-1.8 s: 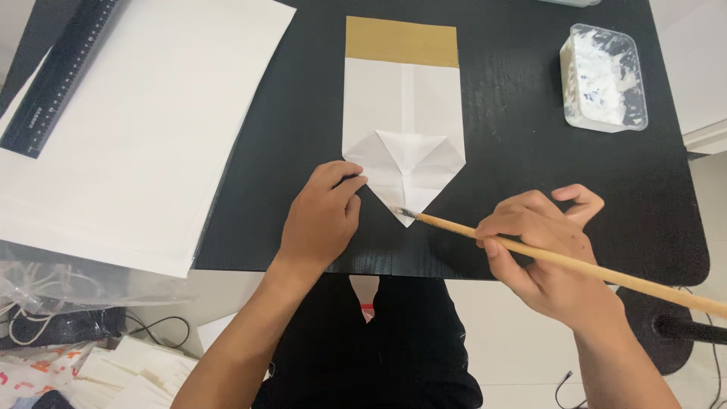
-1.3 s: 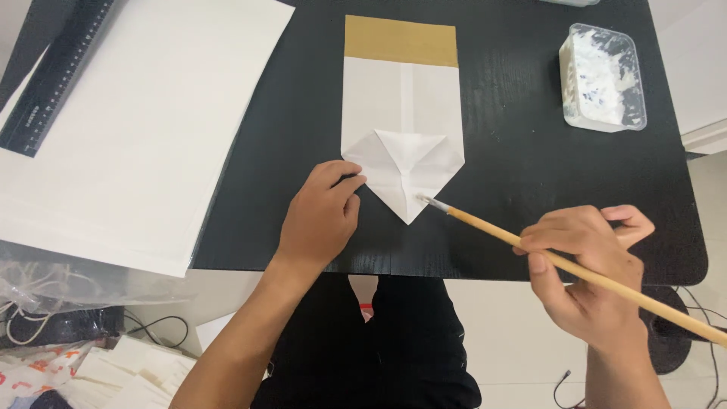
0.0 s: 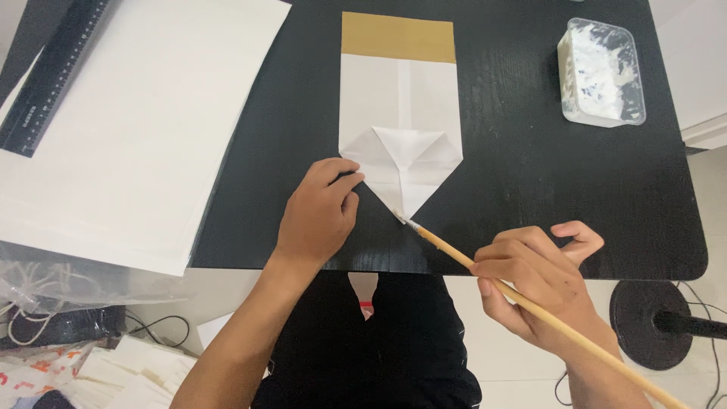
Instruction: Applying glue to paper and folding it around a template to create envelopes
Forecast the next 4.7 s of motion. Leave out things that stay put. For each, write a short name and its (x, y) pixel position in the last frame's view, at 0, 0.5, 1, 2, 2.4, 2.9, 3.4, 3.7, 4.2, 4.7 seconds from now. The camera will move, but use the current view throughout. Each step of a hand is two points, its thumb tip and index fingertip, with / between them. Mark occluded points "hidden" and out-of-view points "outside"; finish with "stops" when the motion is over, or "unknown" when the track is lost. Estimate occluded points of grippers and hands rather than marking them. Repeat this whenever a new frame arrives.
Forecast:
wooden glue brush: (545, 316) (521, 268) (560, 304) (586, 290) (556, 309) (552, 320) (543, 311) (550, 316) (540, 318) (546, 306)
right hand: (483, 271)/(476, 275) (459, 231)/(454, 238) (480, 254)/(479, 265) (525, 236)/(519, 243) (498, 250)/(492, 258) (491, 276)/(488, 280) (491, 259)/(482, 272) (497, 272)/(492, 281) (480, 268)/(479, 275) (498, 250)/(488, 260)

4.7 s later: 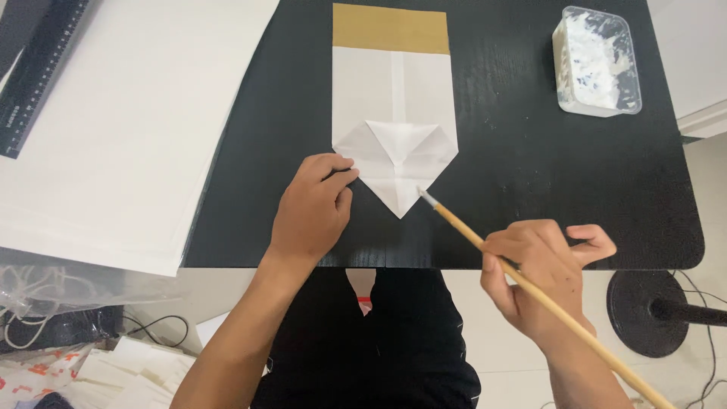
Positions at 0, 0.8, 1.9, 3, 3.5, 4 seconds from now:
wooden glue brush: (543, 299) (508, 277) (514, 321) (607, 118) stops
folded white paper envelope: (394, 122) (397, 122) (395, 123) (394, 169) (385, 192) (385, 184)
tan cardboard template: (391, 28) (391, 28) (391, 28) (388, 67) (373, 94) (374, 96)
left hand: (338, 183)/(356, 172) (342, 180)/(355, 176) (338, 183)/(356, 175) (392, 272)/(366, 218) (376, 261)/(362, 238) (385, 255)/(365, 231)
right hand: (494, 244)/(484, 254) (444, 241)/(442, 237) (474, 275)/(473, 292) (578, 156)/(636, 93) (688, 236)/(704, 233) (421, 267)/(425, 260)

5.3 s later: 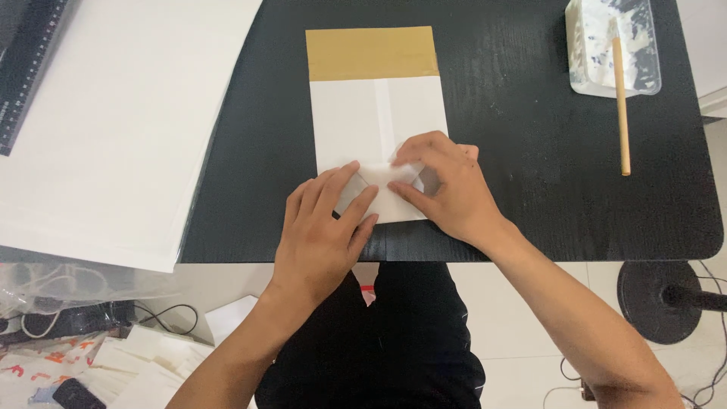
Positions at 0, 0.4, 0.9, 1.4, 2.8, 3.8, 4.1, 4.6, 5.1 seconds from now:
folded white paper envelope: (379, 148) (378, 147) (379, 150) (382, 143) (385, 138) (383, 130) (383, 146) (388, 169) (382, 153)
tan cardboard template: (373, 53) (373, 53) (374, 54) (373, 50) (374, 43) (360, 45) (366, 58) (381, 73) (367, 62)
left hand: (374, 214)/(373, 188) (405, 250)/(396, 188) (399, 272)/(368, 212) (400, 242)/(386, 185) (387, 250)/(362, 216) (391, 176)/(390, 166) (390, 193)/(393, 184) (395, 212)/(392, 197) (389, 190)/(380, 164)
right hand: (394, 183)/(392, 165) (393, 185)/(392, 136) (392, 185)/(391, 140) (394, 228)/(386, 186) (408, 210)/(397, 173) (433, 200)/(444, 140) (430, 205)/(427, 174) (414, 220)/(418, 194) (422, 203)/(418, 160)

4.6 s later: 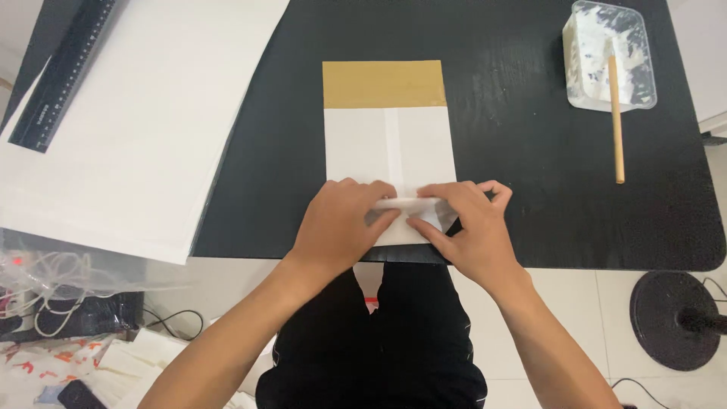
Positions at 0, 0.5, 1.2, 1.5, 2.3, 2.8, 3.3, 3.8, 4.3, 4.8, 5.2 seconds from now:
folded white paper envelope: (390, 173) (385, 158) (385, 143) (388, 146) (391, 151) (388, 170) (391, 215) (393, 206) (394, 199) (397, 196) (391, 198)
tan cardboard template: (384, 84) (371, 74) (367, 66) (366, 68) (371, 66) (377, 83) (385, 121) (383, 117) (379, 112) (385, 100) (347, 105)
left hand: (395, 213)/(393, 199) (390, 192)/(383, 168) (397, 185)/(395, 167) (402, 184)/(401, 171) (392, 195)/(393, 181) (393, 220)/(392, 217) (371, 288)/(377, 286) (380, 280)/(368, 251) (382, 274)/(377, 260) (364, 261)/(364, 273) (390, 288)/(386, 280)
right hand: (414, 221)/(417, 196) (422, 205)/(418, 164) (414, 227)/(411, 196) (416, 250)/(414, 228) (437, 238)/(435, 213) (428, 241)/(422, 216) (433, 273)/(430, 280) (445, 256)/(453, 245) (443, 251)/(447, 246) (446, 256)/(476, 240) (443, 244)/(436, 229)

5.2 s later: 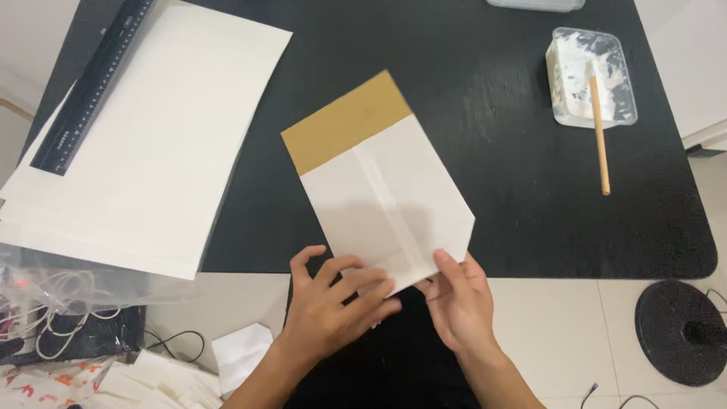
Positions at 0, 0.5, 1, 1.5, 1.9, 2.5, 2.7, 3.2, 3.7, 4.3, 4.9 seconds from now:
folded white paper envelope: (389, 208) (327, 300) (299, 312) (302, 341) (472, 243) (520, 178) (427, 149) outside outside outside outside
tan cardboard template: (345, 123) (212, 274) (135, 310) (101, 343) (180, 267) (342, 174) (331, 170) stops
black ruler: (94, 80) (94, 80) (94, 80) (94, 80) (94, 80) (94, 80) (94, 80) outside outside outside outside
left hand: (389, 292)/(385, 285) (193, 259)/(175, 254) (118, 314)/(119, 295) (89, 318)/(115, 337) (7, 252)/(28, 260) (253, 123)/(267, 114) (197, 79)/(201, 65) (95, 39)/(68, 4) (52, 19)/outside (95, 36)/(80, 15) (110, 51)/(99, 34)
right hand: (440, 252)/(432, 238) (409, 324)/(393, 316) (370, 329)/(368, 312) (368, 348)/(368, 343) (523, 279)/(524, 271) (605, 171)/(621, 172) (523, 120)/(525, 110) outside outside outside outside

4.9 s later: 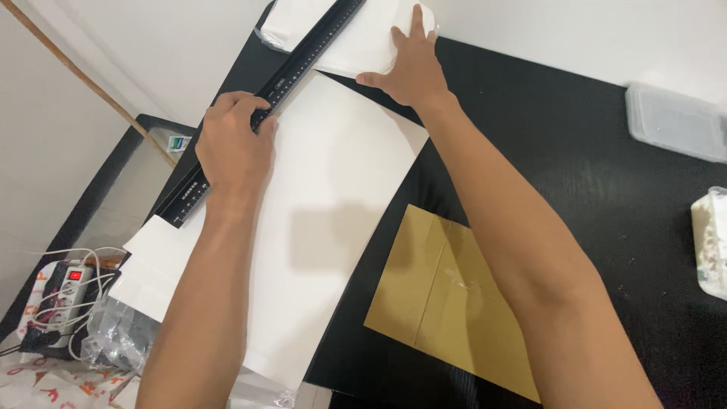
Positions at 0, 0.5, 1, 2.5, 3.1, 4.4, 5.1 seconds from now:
tan cardboard template: (458, 295) (458, 295) (458, 295) (458, 295) (531, 358) (612, 263) (549, 252)
black ruler: (264, 102) (260, 105) (263, 106) (264, 109) (271, 115) stops
white paper sheet: (278, 218) (278, 218) (278, 218) (318, 229) (405, 270) (505, 300) (526, 349)
left hand: (268, 124)/(265, 109) (266, 126)/(264, 112) (266, 125)/(263, 118) (267, 129)/(266, 123) (437, 249)/(432, 236) (498, 249)/(496, 230) (481, 246)/(480, 227)
right hand: (355, 80)/(397, 29) (351, 79)/(366, 12) (396, 167)/(403, 115) (442, 207)/(420, 197) (547, 317)/(566, 267) (692, 273)/(709, 240) (610, 255)/(612, 232)

